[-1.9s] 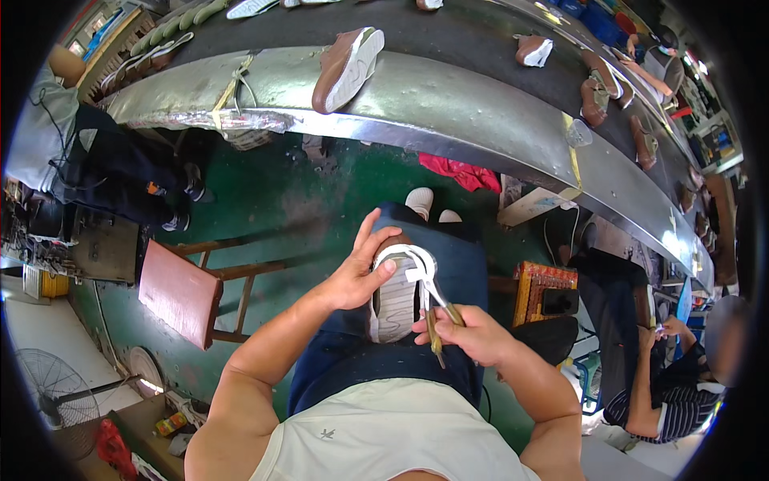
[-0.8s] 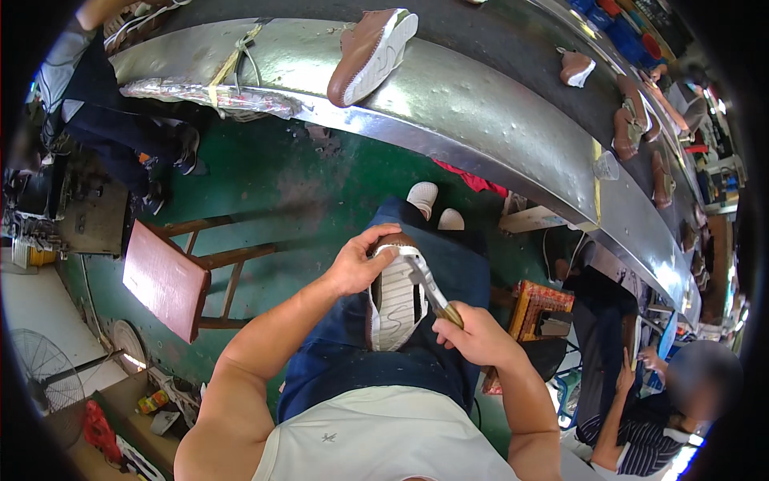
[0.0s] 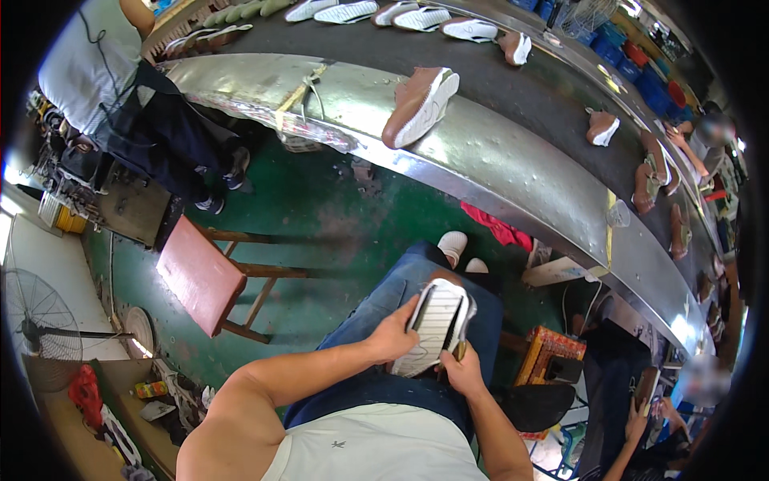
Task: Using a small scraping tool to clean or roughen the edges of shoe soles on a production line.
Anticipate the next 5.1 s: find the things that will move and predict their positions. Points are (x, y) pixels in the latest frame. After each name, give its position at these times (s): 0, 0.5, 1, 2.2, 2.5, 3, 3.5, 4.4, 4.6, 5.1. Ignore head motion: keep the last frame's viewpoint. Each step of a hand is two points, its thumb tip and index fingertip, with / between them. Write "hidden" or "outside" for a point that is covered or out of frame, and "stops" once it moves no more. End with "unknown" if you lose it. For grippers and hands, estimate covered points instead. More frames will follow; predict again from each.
metal lasting pliers: (460, 337) (482, 364) (454, 366) (475, 339) (459, 358) (499, 370) (473, 368) (474, 356) (468, 363) (491, 352)
brown leather shoe with white underside: (433, 325) (454, 338) (449, 341) (456, 341) (454, 343) (476, 323) (456, 349) stops
left hand: (414, 332)/(417, 295) (428, 362)/(434, 320) (431, 325)/(435, 322) (440, 356)/(450, 327) (430, 361)/(427, 322) (463, 340)/(482, 290) (441, 344)/(447, 332) (456, 340)/(453, 317) (451, 345)/(455, 315) (452, 349)/(471, 334)
right hand: (443, 350)/(442, 344) (478, 391)/(483, 379) (455, 388)/(463, 380) (475, 357)/(480, 360) (462, 377)/(463, 379) (494, 382)/(484, 380) (473, 392)/(476, 381) (473, 374)/(480, 369) (457, 377)/(455, 377) (491, 365)/(477, 377)

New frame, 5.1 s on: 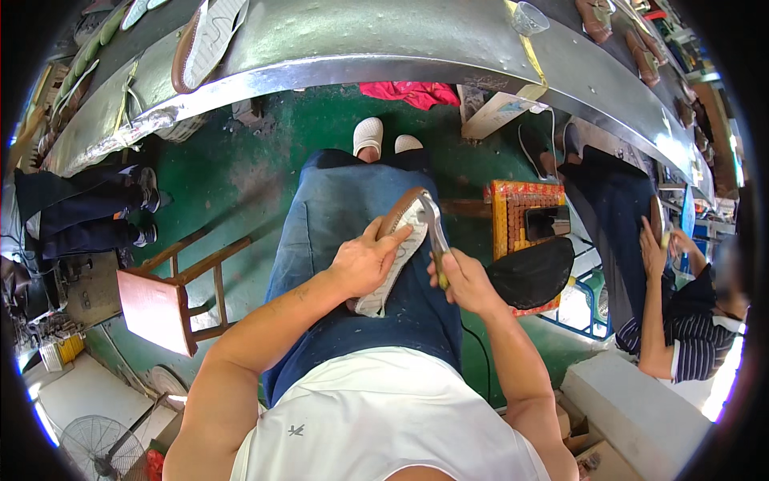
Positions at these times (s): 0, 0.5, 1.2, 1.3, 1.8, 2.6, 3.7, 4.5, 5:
metal lasting pliers: (437, 238) (405, 243) (396, 289) (394, 292) (393, 290) (399, 284) (443, 227) (443, 207) (442, 232)
brown leather shoe with white underside: (393, 251) (390, 251) (385, 253) (384, 253) (383, 253) (392, 251) outside outside outside
brown leather shoe with white underside: (208, 43) (208, 43) (208, 43) (208, 43) (208, 43) (208, 43) (208, 43) (209, 21) outside
left hand: (389, 253)/(404, 227) (388, 245)/(369, 209) (393, 248)/(390, 219) (393, 247)/(391, 218) (391, 248)/(389, 217) (375, 287)/(366, 243) outside outside/(219, 14) outside
right hand: (443, 254)/(436, 272) (415, 264)/(422, 264) (414, 311)/(422, 293) (414, 315)/(423, 297) (412, 313)/(418, 291) (410, 302)/(418, 290) (453, 233)/(434, 249) (455, 212)/(434, 231) (454, 238)/(430, 257)

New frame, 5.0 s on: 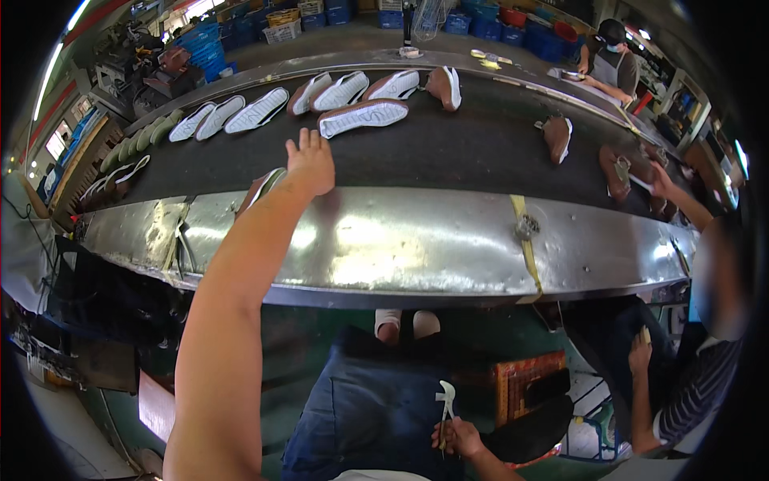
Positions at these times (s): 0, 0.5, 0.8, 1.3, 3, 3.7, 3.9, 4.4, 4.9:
metal lasting pliers: (447, 410) (462, 388) (463, 378) (453, 388) (382, 416) (384, 421) (368, 397) (407, 427) (427, 449)
brown leather shoe with white underside: (363, 118) (373, 113) (375, 121) (381, 142) (381, 142) (381, 142) (381, 142) (381, 142) hidden
brown leather shoe with white underside: (261, 192) (261, 192) (261, 192) (258, 231) (327, 445) (332, 436) (335, 436) (365, 427) (394, 436)
left hand: (326, 170)/(318, 137) (359, 132)/(340, 104) (358, 144)/(343, 115) (292, 184)/(267, 184) (342, 403)/(345, 383) (345, 393)/(346, 373) (346, 396)/(346, 371) (351, 439)/(354, 409) (383, 451)/(381, 409)
right hand: (457, 415)/(435, 429) (474, 392)/(452, 409) (473, 381)/(452, 399) (465, 392)/(444, 407) (383, 440)/(388, 437) (384, 440)/(390, 437) (377, 421)/(385, 419) (390, 436)/(396, 431) (434, 467)/(437, 446)

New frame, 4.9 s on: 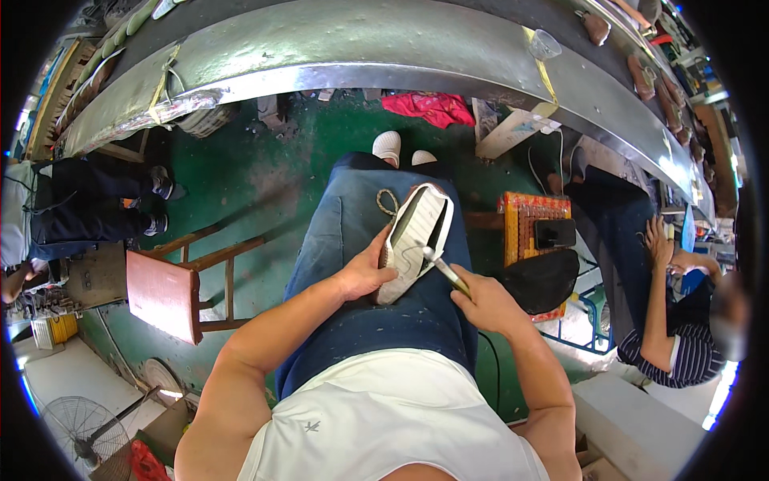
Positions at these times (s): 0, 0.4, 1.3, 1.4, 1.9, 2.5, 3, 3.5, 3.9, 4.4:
metal lasting pliers: (446, 271) (422, 268) (436, 256) (442, 251) (450, 244) (447, 223) (425, 247) (423, 258) (481, 260) (452, 266)
brown leather shoe with white underside: (415, 243) (409, 246) (415, 240) (416, 241) (417, 242) (417, 238) (415, 242) (414, 243) (404, 218) (414, 252)
left hand: (396, 276)/(392, 226) (387, 242)/(398, 230) (402, 247)/(405, 216) (402, 247)/(405, 215) (409, 254)/(420, 222) (408, 249)/(419, 217) (394, 257)/(381, 228) (400, 275)/(385, 229) (372, 248)/(369, 188) (398, 217)/(415, 227)
right hand: (455, 293)/(456, 269) (443, 293)/(445, 279) (453, 284)/(456, 268) (460, 278)/(460, 253) (460, 270)/(464, 257) (447, 239)/(452, 236) (434, 264)/(440, 267) (435, 276)/(439, 286) (486, 274)/(467, 277) (461, 296)/(460, 283)

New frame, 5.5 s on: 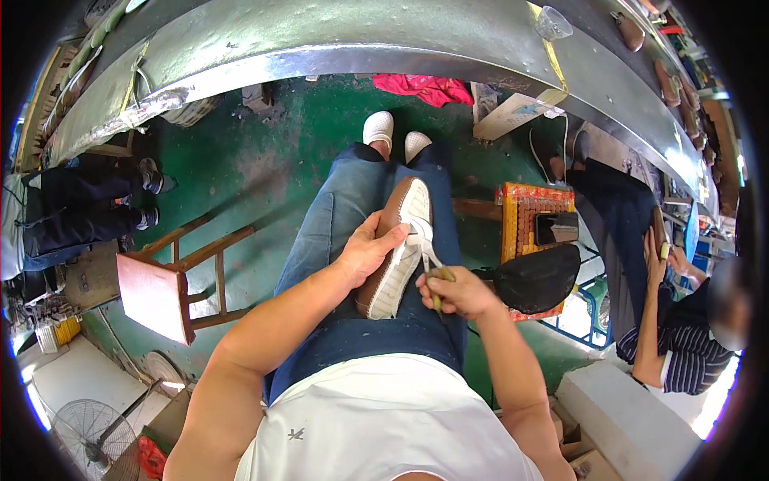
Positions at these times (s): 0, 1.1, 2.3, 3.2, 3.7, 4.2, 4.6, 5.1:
metal lasting pliers: (431, 265) (419, 275) (416, 312) (408, 289) (417, 270) (427, 219) (556, 110) (595, 70)
brown leather shoe with white underside: (395, 248) (395, 248) (400, 247) (401, 247) (403, 248) (399, 242) (384, 179) (398, 51)
left hand: (406, 225)/(398, 214) (413, 228)/(405, 223) (394, 273)/(370, 221) (388, 304)/(368, 239) (391, 301)/(369, 238) (406, 232)/(390, 217) (352, 138)/(392, 139) (353, 17)/(418, 34)
right hand: (432, 280)/(423, 288) (432, 295)/(442, 279) (428, 332)/(440, 324) (420, 312)/(430, 305) (428, 293)/(439, 293) (442, 235)/(453, 246) (551, 127)/(557, 120) (594, 77)/(607, 83)

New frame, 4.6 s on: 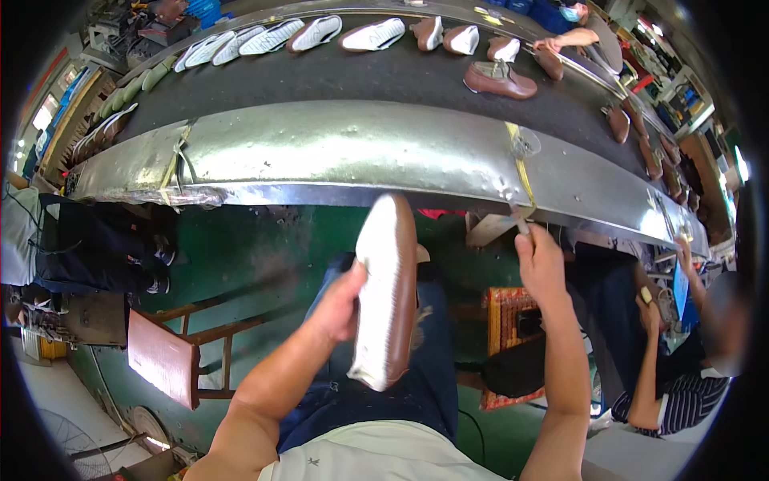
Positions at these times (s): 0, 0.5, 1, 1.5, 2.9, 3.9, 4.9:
metal lasting pliers: (521, 224) (564, 170) (559, 169) (561, 174) (554, 172) (553, 160) (369, 343)
brown leather shoe with white underside: (384, 291) (401, 182) (433, 83) (462, 75) stops
brown leather shoe with white underside: (373, 35) (373, 35) (373, 35) (373, 35) (336, 76) (296, 213) (326, 350)
brown leather shoe with white underside: (315, 34) (315, 34) (315, 34) (315, 34) (314, 56) (250, 126) (250, 126)
left hand: (362, 260)/(392, 259) (366, 159)/(414, 171) (419, 76)/(404, 77) (409, 67)/(401, 55) (316, 86)/(292, 92) (322, 178)/(337, 147) (334, 319)/(331, 284)
right hand: (517, 239)/(523, 231) (563, 178)/(576, 179) (560, 180)/(574, 180) (565, 188)/(579, 185) (556, 187)/(569, 184) (558, 177)/(571, 174) (369, 359)/(361, 363)

